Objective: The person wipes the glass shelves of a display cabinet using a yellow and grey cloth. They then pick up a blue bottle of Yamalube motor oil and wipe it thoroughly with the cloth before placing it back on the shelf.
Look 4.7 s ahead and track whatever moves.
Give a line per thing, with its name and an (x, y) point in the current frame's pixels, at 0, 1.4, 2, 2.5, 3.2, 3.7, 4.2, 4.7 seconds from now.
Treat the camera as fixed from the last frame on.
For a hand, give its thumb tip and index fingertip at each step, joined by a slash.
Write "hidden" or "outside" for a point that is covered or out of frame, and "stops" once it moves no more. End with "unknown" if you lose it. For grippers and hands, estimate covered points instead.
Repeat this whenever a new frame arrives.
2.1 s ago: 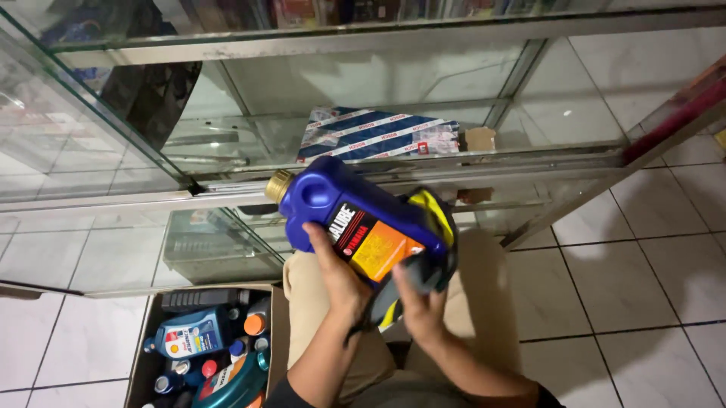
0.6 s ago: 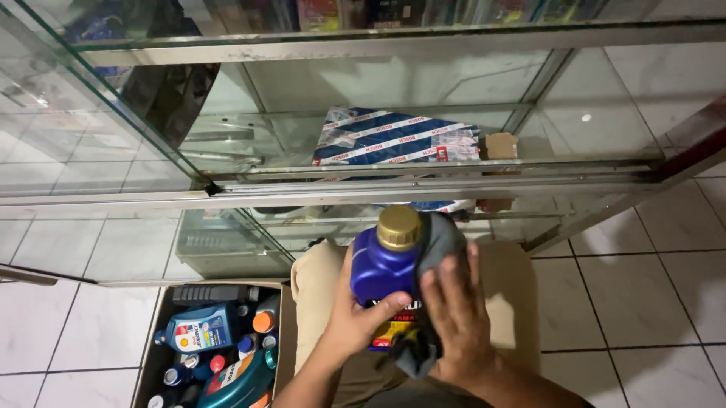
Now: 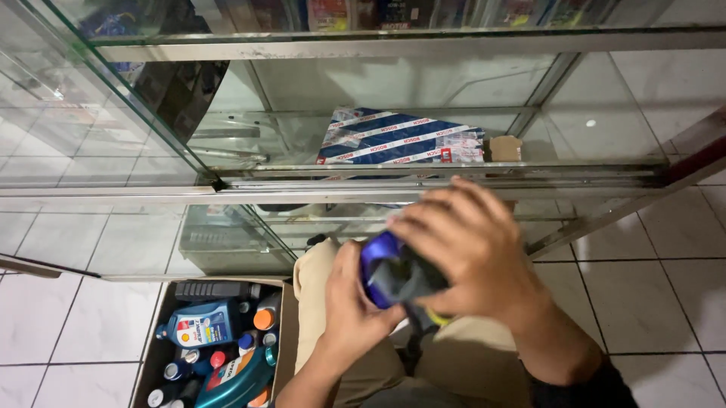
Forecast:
blue Yamalube oil bottle: (391, 278) (390, 256) (395, 252) (365, 253) (406, 266) (378, 291) (399, 266) (422, 280)
yellow and grey cloth: (413, 286) (431, 274) (427, 294) (404, 263) (451, 285) (421, 276) (435, 287) (481, 298)
left hand: (400, 301)/(374, 254) (393, 280)/(363, 225) (388, 271)/(360, 222) (361, 272)/(339, 222) (411, 282)/(381, 234) (384, 288)/(386, 254) (407, 299)/(380, 253) (435, 321)/(404, 265)
right hand: (392, 288)/(396, 219) (416, 273)/(444, 232) (441, 271)/(437, 271) (387, 316)/(403, 236) (442, 281)/(457, 248) (396, 289)/(416, 232) (407, 323)/(411, 277) (492, 317)/(488, 270)

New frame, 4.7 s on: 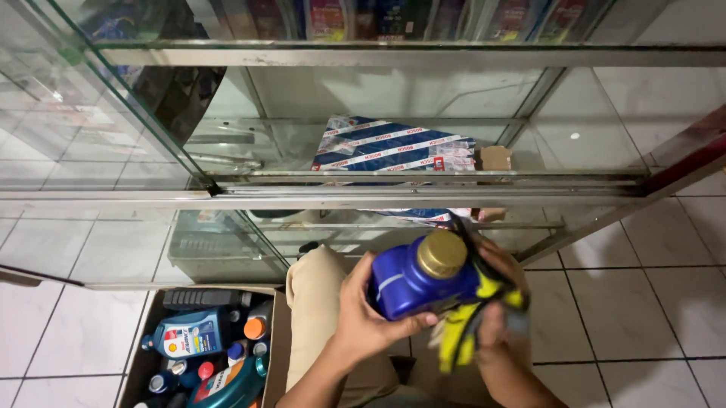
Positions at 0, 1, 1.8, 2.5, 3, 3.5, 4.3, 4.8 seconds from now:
blue Yamalube oil bottle: (420, 279) (379, 247) (391, 250) (425, 235) (436, 248) (414, 244) (407, 227) (423, 244)
yellow and grey cloth: (476, 297) (456, 278) (453, 314) (452, 291) (422, 287) (399, 264) (428, 282) (463, 300)
left hand: (432, 318)/(402, 265) (334, 261)/(368, 236) (369, 237)/(371, 219) (430, 311)/(409, 251) (415, 330)/(405, 256) (400, 311)/(383, 271) (400, 312)/(390, 256) (401, 327)/(405, 267)
right hand: (487, 315)/(483, 269) (431, 309)/(454, 280) (427, 301)/(421, 262) (444, 278)/(452, 259) (406, 348)/(391, 296) (377, 316)/(362, 264) (417, 295)/(441, 241) (455, 260)/(433, 237)

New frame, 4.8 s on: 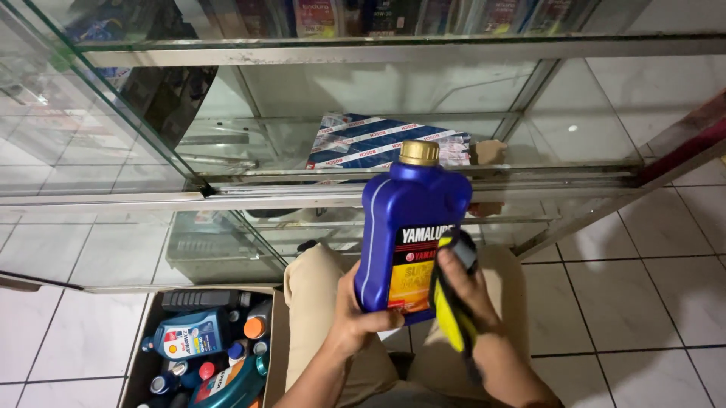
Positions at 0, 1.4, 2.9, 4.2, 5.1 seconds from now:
blue Yamalube oil bottle: (414, 238) (396, 276) (389, 257) (395, 251) (387, 255)
yellow and grey cloth: (456, 292) (443, 323) (426, 261) (421, 268) (447, 266)
left hand: (394, 322)/(397, 262) (376, 322)/(405, 274) (397, 299)/(350, 230) (396, 287)/(349, 224) (406, 291)/(352, 223)
right hand: (446, 253)/(425, 231) (438, 292)/(434, 257) (401, 311)/(393, 286) (394, 293)/(390, 254) (432, 255)/(413, 231)

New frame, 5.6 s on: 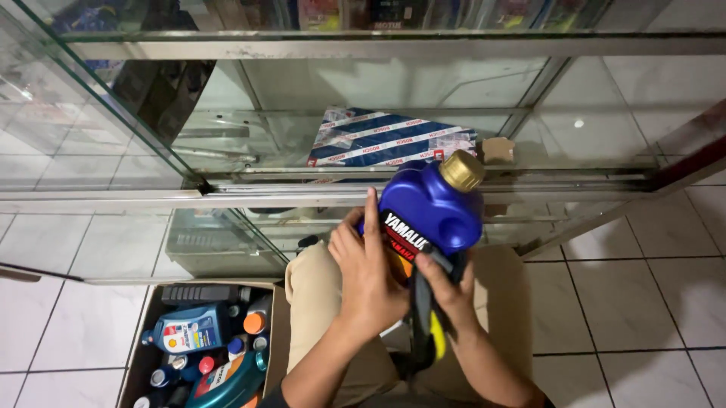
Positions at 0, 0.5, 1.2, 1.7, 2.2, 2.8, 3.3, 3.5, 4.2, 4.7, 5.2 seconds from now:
blue Yamalube oil bottle: (420, 229) (431, 182) (398, 174) (419, 197) (404, 173) (363, 165) (362, 193) (370, 199) (403, 232) (405, 242) (392, 237)
yellow and grey cloth: (431, 312) (476, 244) (436, 251) (429, 210) (425, 276) (404, 226) (427, 227) (412, 288) (451, 211) (401, 181) (420, 199)
left hand: (408, 257)/(362, 188) (397, 238)/(378, 195) (382, 231)/(359, 191) (411, 277)/(376, 203) (377, 229)/(359, 187) (362, 181)/(356, 165) (346, 203)/(358, 201) (348, 214)/(353, 196) (413, 248)/(392, 191) (388, 246)/(383, 204) (400, 255)/(381, 207)
right hand: (420, 259)/(425, 235) (470, 189)/(456, 169) (430, 194)/(442, 134) (382, 247)/(355, 204) (409, 250)/(424, 211) (397, 202)/(426, 145) (439, 213)/(460, 167) (458, 240)/(426, 219) (463, 181)/(446, 198) (359, 246)/(343, 207) (393, 186)/(397, 132)

